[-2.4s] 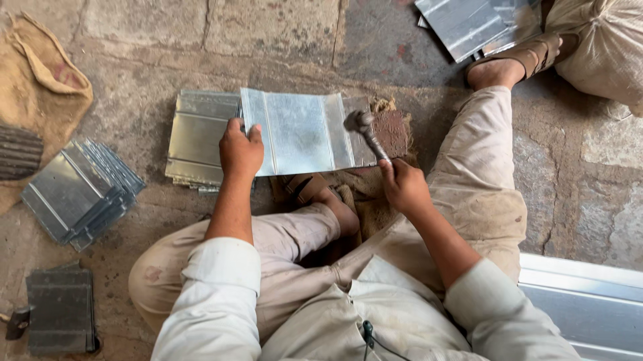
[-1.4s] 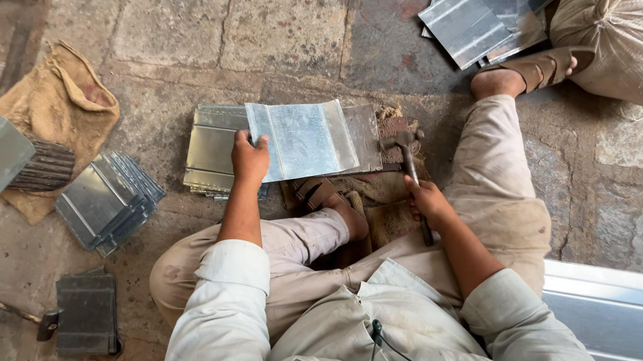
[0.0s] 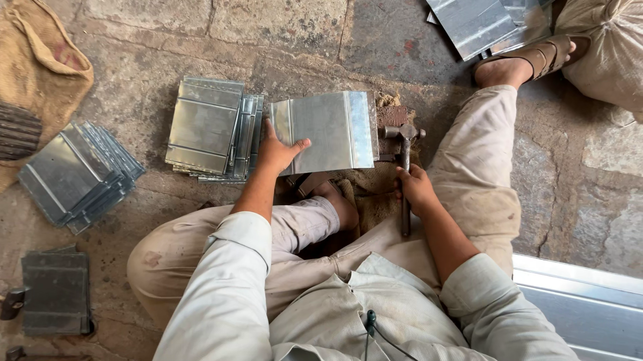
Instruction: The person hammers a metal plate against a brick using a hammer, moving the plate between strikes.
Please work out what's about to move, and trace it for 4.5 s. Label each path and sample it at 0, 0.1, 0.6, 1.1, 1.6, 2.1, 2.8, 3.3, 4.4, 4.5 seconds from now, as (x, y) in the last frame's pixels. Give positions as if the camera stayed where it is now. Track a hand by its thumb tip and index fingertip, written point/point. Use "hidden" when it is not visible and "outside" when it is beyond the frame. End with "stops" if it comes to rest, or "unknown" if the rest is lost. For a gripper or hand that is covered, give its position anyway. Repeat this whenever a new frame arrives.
ball-peen hammer: (405, 165) (410, 164) (588, 125) (537, 57) (383, 120) (521, 163) (513, 158) (585, 140) (386, 131) (434, 77)
grooved galvanized metal plate: (321, 132) (323, 136) (327, 144) (329, 144) (329, 138) (331, 139) (329, 131) (326, 135) stops
right hand: (399, 167)/(398, 171) (403, 166)/(403, 169) (529, 127)/(527, 115) (494, 97)/(489, 90) (389, 140)/(396, 135) (443, 141)/(438, 131) (443, 145)/(442, 138) (533, 136)/(547, 124) (391, 152)/(398, 154) (430, 123)/(435, 128)

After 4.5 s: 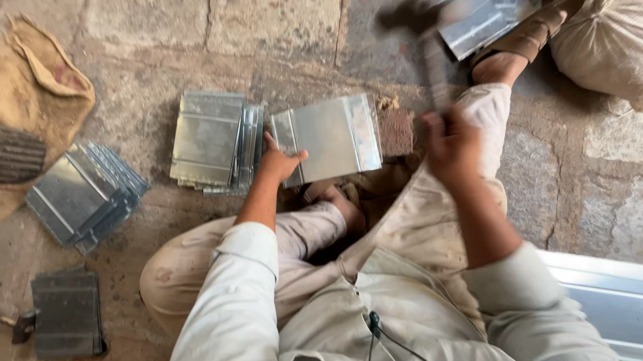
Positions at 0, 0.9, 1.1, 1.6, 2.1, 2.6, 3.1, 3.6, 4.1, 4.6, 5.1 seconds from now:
ball-peen hammer: (435, 75) (607, 118) (604, 182) (549, 96) (394, 124) (430, 150) (592, 149) (432, 97) (382, 149) (523, 216) (564, 154)
grooved galvanized metal plate: (325, 139) (327, 139) (327, 138) (327, 137) (322, 138) (324, 137) (321, 139) (320, 139) (317, 132) stops
left hand: (305, 153)/(259, 129) (307, 150)/(264, 130) (310, 145)/(266, 126) (308, 145)/(260, 127) (304, 142)/(254, 127) (304, 138)/(256, 129) (300, 139)/(256, 131) (299, 138)/(256, 129) (297, 136)/(255, 127) stops
right hand: (434, 121)/(439, 125) (571, 140)/(563, 126) (519, 164)/(508, 155) (510, 125)/(483, 125) (398, 141)/(396, 154) (432, 173)/(419, 160) (579, 164)/(533, 144) (435, 134)/(434, 148) (394, 159)/(390, 173) (450, 183)/(434, 184) (526, 178)/(489, 165)

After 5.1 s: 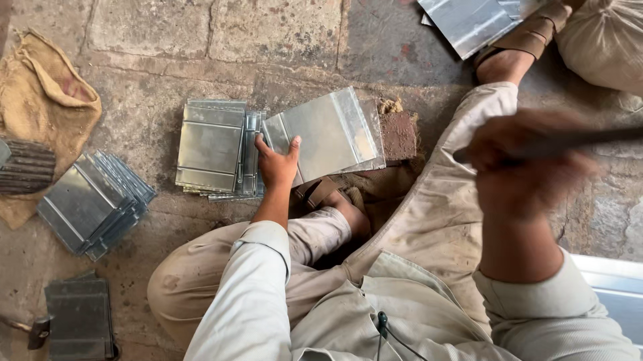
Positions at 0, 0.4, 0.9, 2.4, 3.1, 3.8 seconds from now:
ball-peen hammer: (573, 140) (378, 156) (468, 186) (383, 174) (383, 126) (386, 144)
grooved galvanized metal plate: (320, 135) (316, 131) (316, 134) (311, 134) (316, 153) (282, 142)
left hand: (300, 139)/(260, 134) (298, 137)/(255, 132) (297, 138)/(255, 133) (294, 138)/(250, 133) (299, 152)/(263, 137) (231, 141)/(235, 139)
right hand: (534, 167)/(496, 156) (392, 168)/(399, 184) (436, 187)/(420, 182) (388, 185)/(397, 198) (384, 145)/(386, 151) (373, 151)/(377, 158)

